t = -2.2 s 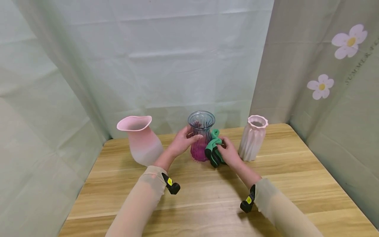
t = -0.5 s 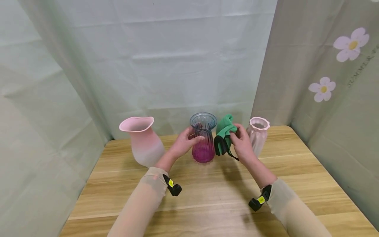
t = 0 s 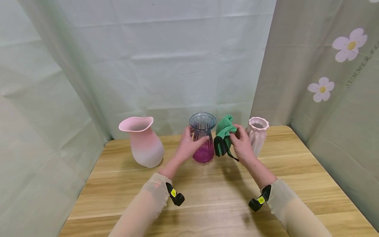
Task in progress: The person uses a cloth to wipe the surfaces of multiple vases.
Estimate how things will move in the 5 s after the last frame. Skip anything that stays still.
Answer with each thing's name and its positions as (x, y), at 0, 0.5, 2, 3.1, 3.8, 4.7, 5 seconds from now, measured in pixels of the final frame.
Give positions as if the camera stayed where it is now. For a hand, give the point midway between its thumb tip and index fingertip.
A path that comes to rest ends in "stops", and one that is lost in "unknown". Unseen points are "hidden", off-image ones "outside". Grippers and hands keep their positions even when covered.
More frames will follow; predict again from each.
green cloth with black trim: (224, 136) (223, 136) (215, 133) (216, 151) (213, 147) (214, 134) (212, 142)
right hand: (224, 130) (224, 130) (211, 124) (210, 143) (209, 138) (210, 126) (208, 131)

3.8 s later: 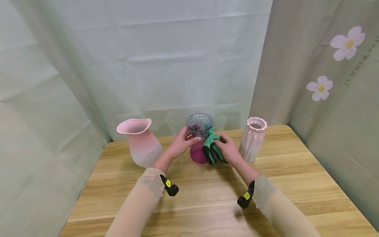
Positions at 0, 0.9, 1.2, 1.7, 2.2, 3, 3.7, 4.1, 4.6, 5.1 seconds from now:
green cloth with black trim: (212, 147) (212, 134) (210, 142) (213, 151) (213, 149) (213, 135) (223, 135) stops
right hand: (208, 138) (208, 127) (206, 132) (209, 144) (208, 140) (211, 128) (222, 129) stops

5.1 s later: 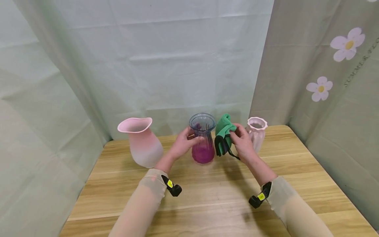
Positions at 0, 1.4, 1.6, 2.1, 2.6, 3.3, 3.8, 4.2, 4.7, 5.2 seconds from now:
green cloth with black trim: (223, 135) (213, 144) (214, 148) (216, 150) (213, 145) (216, 131) (213, 143) (215, 150) (215, 149) (216, 133)
right hand: (223, 128) (208, 134) (208, 139) (210, 143) (209, 134) (212, 124) (208, 133) (211, 144) (210, 141) (213, 126)

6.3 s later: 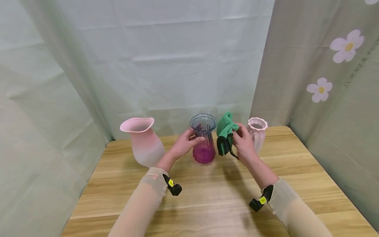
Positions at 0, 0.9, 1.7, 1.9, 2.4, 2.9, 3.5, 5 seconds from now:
green cloth with black trim: (225, 134) (226, 135) (226, 136) (226, 137) (227, 137) (234, 140) (198, 156) (153, 138)
left hand: (197, 133) (165, 133) (106, 132) (121, 133) (131, 134) stops
right hand: (225, 128) (226, 129) (226, 130) (225, 131) (226, 132) (235, 135) (198, 150) (147, 128)

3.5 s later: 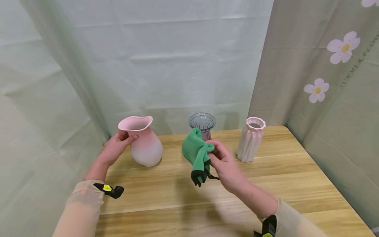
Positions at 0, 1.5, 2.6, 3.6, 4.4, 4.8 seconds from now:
green cloth with black trim: (197, 155) (152, 137) (161, 152) (153, 136) (155, 145) (161, 153)
right hand: (197, 149) (146, 127) (158, 143) (150, 127) (152, 136) (158, 144)

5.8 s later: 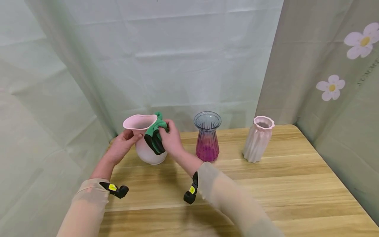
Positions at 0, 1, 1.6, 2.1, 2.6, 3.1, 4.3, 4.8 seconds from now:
green cloth with black trim: (155, 134) (172, 137) (173, 138) (174, 138) (171, 138) (156, 135) (167, 151) (164, 147)
right hand: (152, 125) (170, 127) (171, 129) (173, 129) (169, 128) (152, 125) (164, 143) (161, 138)

